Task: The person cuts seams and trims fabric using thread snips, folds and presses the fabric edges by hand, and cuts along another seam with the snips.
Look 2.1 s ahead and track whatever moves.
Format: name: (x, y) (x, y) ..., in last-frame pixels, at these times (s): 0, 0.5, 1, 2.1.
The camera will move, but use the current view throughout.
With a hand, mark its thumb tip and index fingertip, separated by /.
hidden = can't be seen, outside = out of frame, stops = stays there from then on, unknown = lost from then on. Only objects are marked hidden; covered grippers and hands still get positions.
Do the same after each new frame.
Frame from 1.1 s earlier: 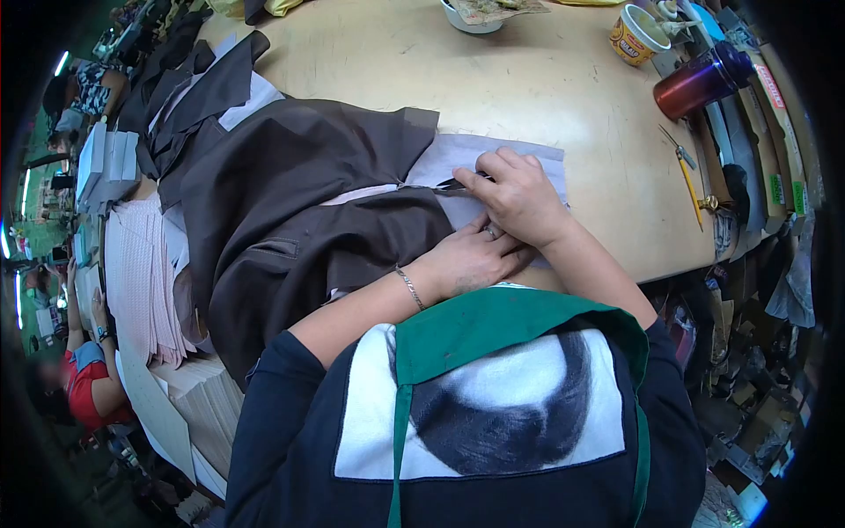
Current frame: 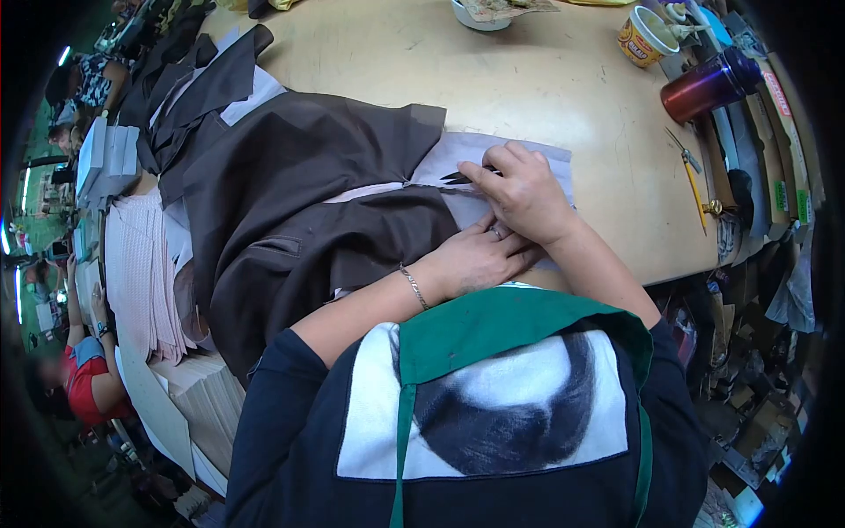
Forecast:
black thread snips: (463, 177) (471, 182) (482, 184) (517, 128)
right hand: (488, 188)/(464, 165) (496, 196)/(474, 172) (506, 199)/(485, 175) (522, 148)/(521, 119)

